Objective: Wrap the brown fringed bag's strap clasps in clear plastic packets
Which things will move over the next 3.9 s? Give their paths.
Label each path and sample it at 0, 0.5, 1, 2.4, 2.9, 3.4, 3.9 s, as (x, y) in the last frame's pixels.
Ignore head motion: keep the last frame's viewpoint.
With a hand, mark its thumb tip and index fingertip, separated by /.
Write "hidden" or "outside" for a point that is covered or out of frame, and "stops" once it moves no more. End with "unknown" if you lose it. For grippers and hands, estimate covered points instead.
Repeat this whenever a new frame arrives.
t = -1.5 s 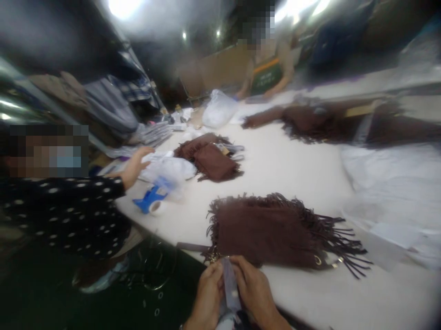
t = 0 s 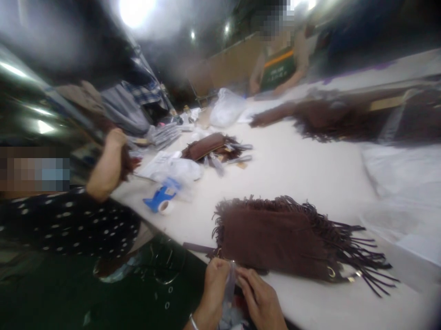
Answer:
piece of clear tape: hidden hidden hidden hidden outside outside (228, 267)

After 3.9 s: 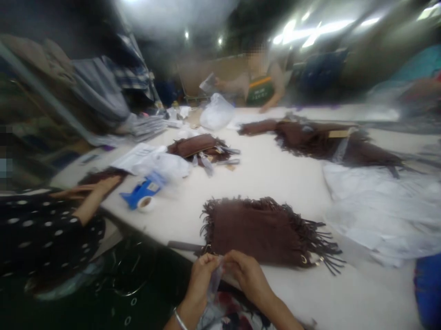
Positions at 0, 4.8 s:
brown strap with metal clasps: (215, 279) (222, 287)
clear plastic packet: (215, 279) (222, 288)
left hand: (220, 259)/(219, 264) (225, 270)/(224, 270)

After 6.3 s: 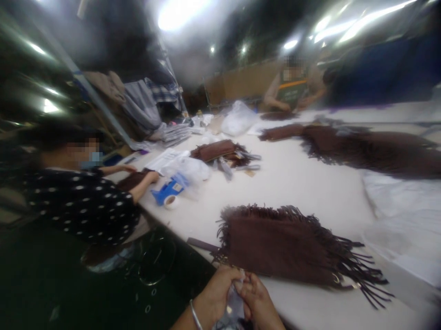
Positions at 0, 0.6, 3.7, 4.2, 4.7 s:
brown strap with metal clasps: (235, 299) (256, 286) hidden hidden hidden
clear plastic packet: (235, 301) (258, 284) hidden hidden hidden
clear plastic packet: hidden hidden (440, 305) (414, 273) (341, 256)
right hand: (238, 282)/(237, 277) (258, 258)/(247, 264) outside/(439, 321) outside (431, 237)/(428, 243)

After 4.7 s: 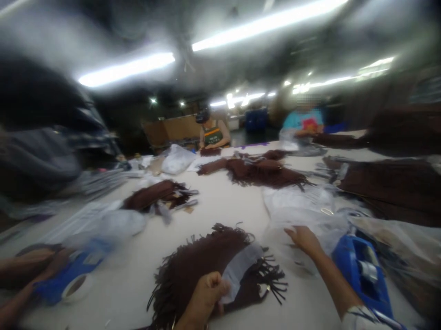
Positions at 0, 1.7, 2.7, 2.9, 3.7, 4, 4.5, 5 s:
clear plastic packet: (240, 270) outside outside outside outside outside outside outside
left hand: (230, 279)/(223, 291) outside outside outside outside outside outside outside
right hand: (287, 226)/(289, 230) outside outside outside outside outside outside outside

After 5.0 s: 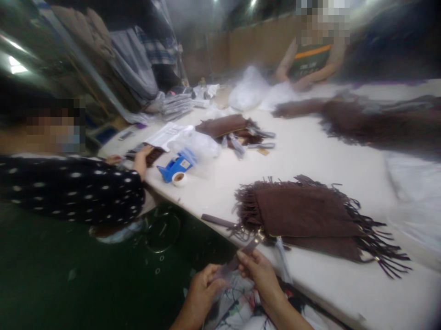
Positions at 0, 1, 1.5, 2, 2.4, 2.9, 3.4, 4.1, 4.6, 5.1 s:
brown strap with metal clasps: (234, 261) (237, 253) (247, 259) (259, 254) (262, 252) (262, 255) (260, 256) (260, 262) (258, 261) (254, 265)
clear plastic packet: (223, 273) (223, 265) (243, 264) (256, 262) (259, 260) (260, 260) (257, 261) (257, 267) (256, 264) (252, 266)
left hand: (227, 278)/(227, 273) (224, 261)/(223, 271) (249, 250)/(250, 263) (267, 238)/(266, 249) (266, 237)/(263, 247) (269, 231)/(266, 242) (267, 230)/(263, 242) (268, 250)/(265, 241) (270, 244)/(265, 242) unknown
right hand: (238, 252)/(239, 254) (261, 253)/(256, 242) (261, 257)/(253, 247) (267, 262)/(258, 253) (276, 253)/(267, 237) (280, 253)/(271, 234) (273, 251)/(267, 242) (273, 249)/(266, 238) (274, 249)/(267, 238) (254, 266)/(248, 268)

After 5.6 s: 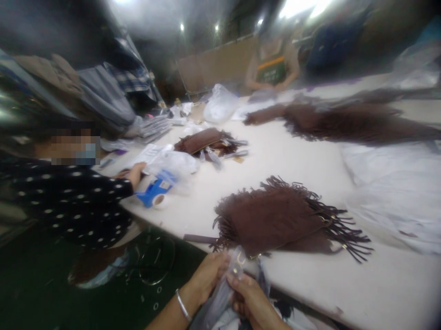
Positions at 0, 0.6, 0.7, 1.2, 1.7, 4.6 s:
brown strap with metal clasps: (229, 281) (229, 287) (230, 288) (232, 282) (240, 278) (229, 283)
clear plastic packet: (227, 282) (229, 287) (230, 288) (232, 281) (239, 271) (229, 281)
left hand: (230, 251)/(235, 262) (237, 262)/(236, 266) (236, 263)/(236, 266) (235, 265)/(234, 265) stops
right hand: (227, 273)/(224, 280) (235, 265)/(235, 270) (236, 266)/(238, 270) (240, 266)/(243, 274) (242, 263)/(244, 273) unknown

